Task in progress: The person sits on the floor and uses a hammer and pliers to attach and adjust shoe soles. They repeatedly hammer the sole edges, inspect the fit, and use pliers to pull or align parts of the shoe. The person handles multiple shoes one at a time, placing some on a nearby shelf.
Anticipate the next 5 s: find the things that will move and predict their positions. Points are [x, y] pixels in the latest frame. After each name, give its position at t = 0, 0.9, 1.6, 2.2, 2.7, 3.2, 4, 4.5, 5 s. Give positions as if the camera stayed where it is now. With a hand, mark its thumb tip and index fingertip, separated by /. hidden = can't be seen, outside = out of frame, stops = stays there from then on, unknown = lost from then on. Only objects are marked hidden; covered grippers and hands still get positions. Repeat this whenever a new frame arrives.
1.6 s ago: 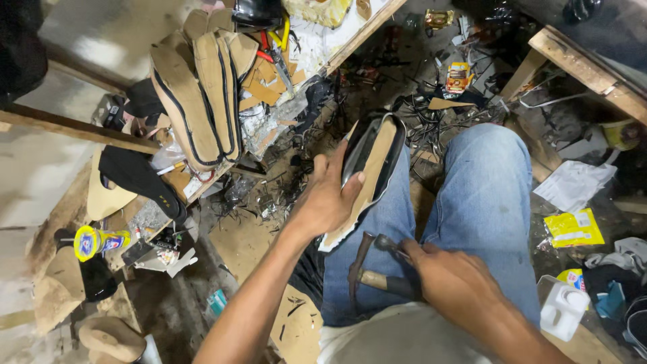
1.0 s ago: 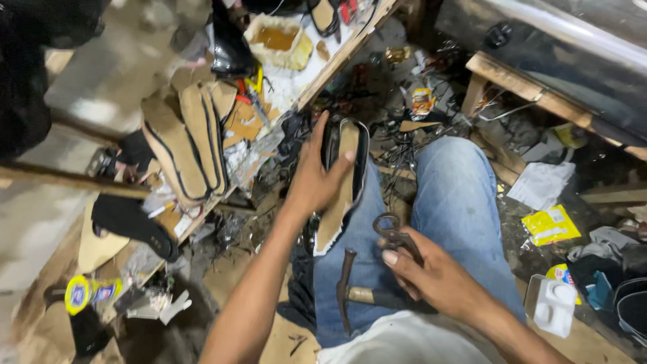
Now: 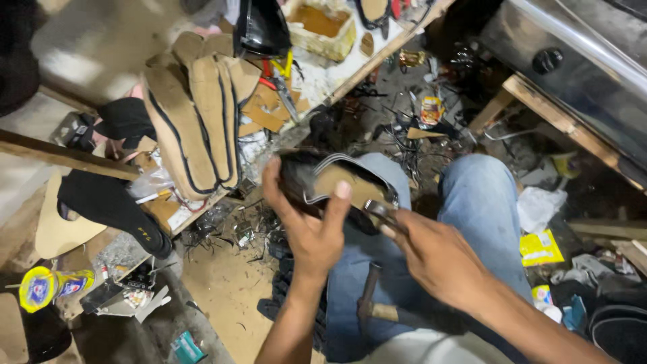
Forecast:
black glossy shoe on wooden last: [339, 190] [353, 245] [396, 195] [415, 185] [415, 173] [414, 170] [398, 193] [403, 194] [398, 212]
cobbler's hammer: [389, 313] [389, 313] [389, 313] [389, 313] [389, 313] [389, 313] [389, 313] [389, 313] [426, 283]
metal pincer pliers: [386, 215] [405, 179] [427, 226] [420, 208] [418, 194] [417, 189] [413, 194] [499, 318] hidden
left hand: [344, 188]/[275, 155] [310, 248]/[287, 235] [372, 230]/[358, 206] [396, 214]/[384, 182] [401, 208]/[379, 175] [402, 190]/[387, 158] [395, 177]/[384, 160] [401, 189]/[381, 173] [382, 221]/[366, 185]
right hand: [393, 229]/[385, 213] [394, 183]/[394, 173] [427, 247]/[428, 218] [442, 220]/[431, 205] [445, 212]/[449, 200] [436, 211]/[436, 201] [413, 210]/[412, 211] [515, 337]/[517, 314] [460, 321]/[445, 303]

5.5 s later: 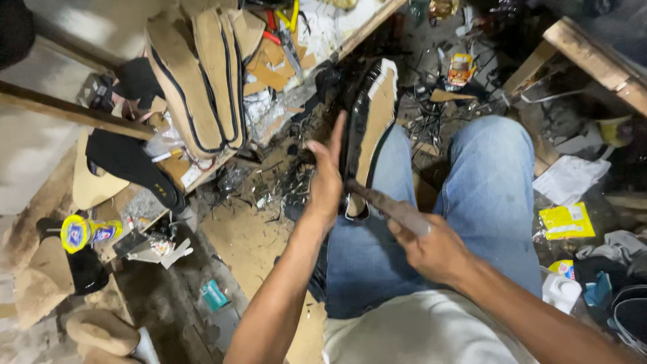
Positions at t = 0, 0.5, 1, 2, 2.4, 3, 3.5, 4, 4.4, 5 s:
black glossy shoe on wooden last: [369, 131] [373, 135] [323, 173] [325, 192] [332, 196] [395, 216] [390, 209] [410, 161] outside outside
cobbler's hammer: [396, 214] [455, 196] [426, 187] [413, 200] [456, 222] [397, 279] stops
left hand: [312, 142]/[341, 112] [380, 134]/[358, 100] [353, 186]/[343, 174] [336, 210]/[336, 199] [340, 218]/[341, 206] [310, 200]/[359, 195] [347, 220]/[396, 197] [365, 155]/[386, 143] [282, 174]/[292, 163] [257, 197]/[265, 192]
right hand: [404, 232]/[395, 224] [464, 216]/[441, 229] [438, 198]/[422, 229] [416, 231]/[398, 256] [424, 244]/[402, 266] [411, 270]/[450, 194] [372, 255]/[406, 175] [405, 228]/[467, 152] outside outside

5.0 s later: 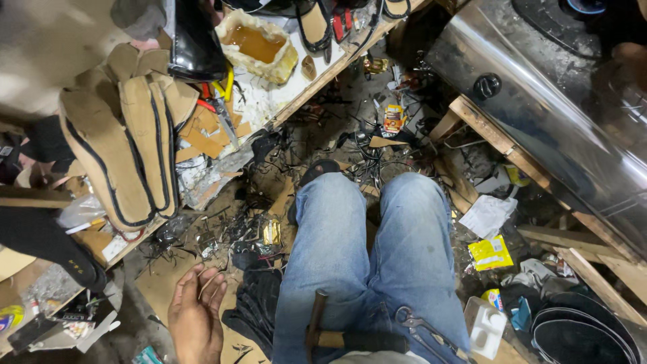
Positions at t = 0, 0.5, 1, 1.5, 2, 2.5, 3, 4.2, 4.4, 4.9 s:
black glossy shoe on wooden last: [587, 81] [589, 44] [383, 249] [359, 241] [361, 249] [360, 253] [361, 255] [332, 325] [332, 320] [326, 313]
left hand: [191, 277]/[200, 268] [261, 244]/[256, 228] [360, 265]/[325, 201] [328, 243]/[338, 210] [337, 251]/[342, 217] [339, 264]/[339, 225] [347, 272]/[337, 226] [302, 218]/[334, 242] [296, 208]/[320, 219] [299, 202]/[323, 214]
right hand: [555, 29]/outside [547, 90]/outside [409, 245]/[404, 225] [345, 264]/[349, 215] [345, 269]/[380, 228] [343, 273]/[367, 239] [348, 272]/[369, 231] [351, 240]/[341, 214] [338, 240]/[322, 219] [338, 247]/[322, 232]

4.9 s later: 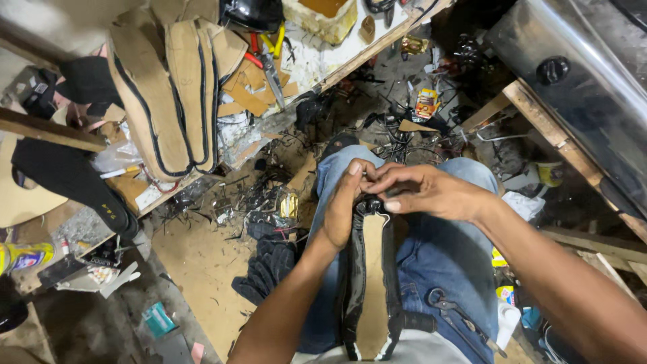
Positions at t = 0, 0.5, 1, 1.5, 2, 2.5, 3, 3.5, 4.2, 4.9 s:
black glossy shoe on wooden last: [372, 278] [373, 279] [381, 281] [419, 223] [440, 243] [450, 249] [440, 248] [454, 246] [458, 254] [471, 259]
cobbler's hammer: [417, 322] [417, 322] [417, 322] [417, 322] [445, 301] [427, 251] [529, 320] [423, 261] [506, 292] [487, 239]
left hand: [354, 165]/[375, 181] [355, 168]/[377, 180] [351, 168]/[377, 178] [413, 239]/[397, 188] [406, 264]/[396, 206] [403, 269]/[396, 215] [404, 267]/[396, 211] [400, 261]/[399, 209] [414, 264]/[398, 218] [455, 279]/[469, 227]
right hand: [389, 215]/[372, 199] [393, 222]/[373, 199] [384, 223]/[377, 190] [431, 260]/[437, 212] [430, 324]/[419, 301] [424, 288]/[428, 280] [474, 316]/[463, 283] [423, 309]/[429, 296] [500, 339]/[480, 307] [563, 330]/[521, 316]

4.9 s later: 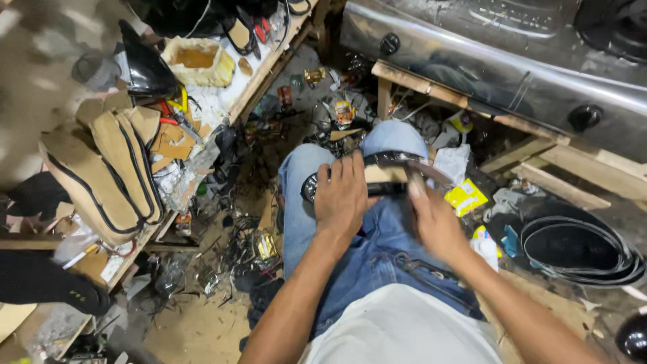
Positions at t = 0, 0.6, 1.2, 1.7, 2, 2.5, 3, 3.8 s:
black glossy shoe on wooden last: [374, 176] [363, 169] [257, 205] [261, 210] [280, 188] [223, 208] [226, 183] [243, 204]
cobbler's hammer: [417, 180] [388, 254] [359, 285] [347, 283] stops
brown cardboard strip: hidden hidden hidden hidden hidden hidden [154, 132] [144, 102]
left hand: [377, 200]/[355, 150] [369, 196]/[338, 146] [211, 215]/[279, 182] [218, 233]/[278, 190] [185, 186]/[235, 152] [119, 180]/[170, 160] [246, 205]/[214, 191] [251, 244]/[221, 213]
right hand: [442, 184]/[425, 198] [385, 271]/[390, 258] [361, 294]/[352, 279] [320, 287]/[311, 214] [340, 216]/[329, 197] [278, 183]/[276, 179] [163, 149]/[152, 143] [166, 89]/[165, 86]

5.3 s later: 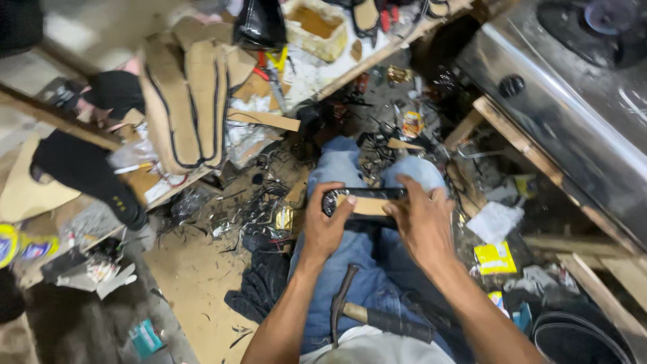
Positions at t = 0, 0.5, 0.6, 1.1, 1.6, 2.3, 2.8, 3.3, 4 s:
black glossy shoe on wooden last: [376, 204] [385, 210] [391, 212] [426, 220] [312, 207] [313, 209] [274, 200] [267, 204] [265, 156]
metal pincer pliers: hidden hidden hidden [442, 307] [411, 255] [333, 234] [264, 82] [259, 63] [259, 63]
brown cardboard strip: [370, 206] [365, 210] [370, 215] [352, 222] [325, 232] [304, 218] [291, 210] [269, 227] hidden
left hand: [352, 199]/[341, 186] [356, 204]/[345, 191] [359, 214]/[348, 197] [424, 237]/[437, 195] [314, 199]/[303, 154] [289, 189]/[329, 180] [249, 186]/[259, 162] [202, 186]/[237, 167] [235, 174]/[274, 155]
right hand: [388, 206]/[402, 174] [360, 166]/[372, 132] [370, 169]/[380, 141] [423, 311]/[436, 293] [403, 272]/[399, 260] [349, 254]/[352, 250] [287, 101]/[285, 71] [302, 196]/[291, 181] [304, 180]/[311, 121]

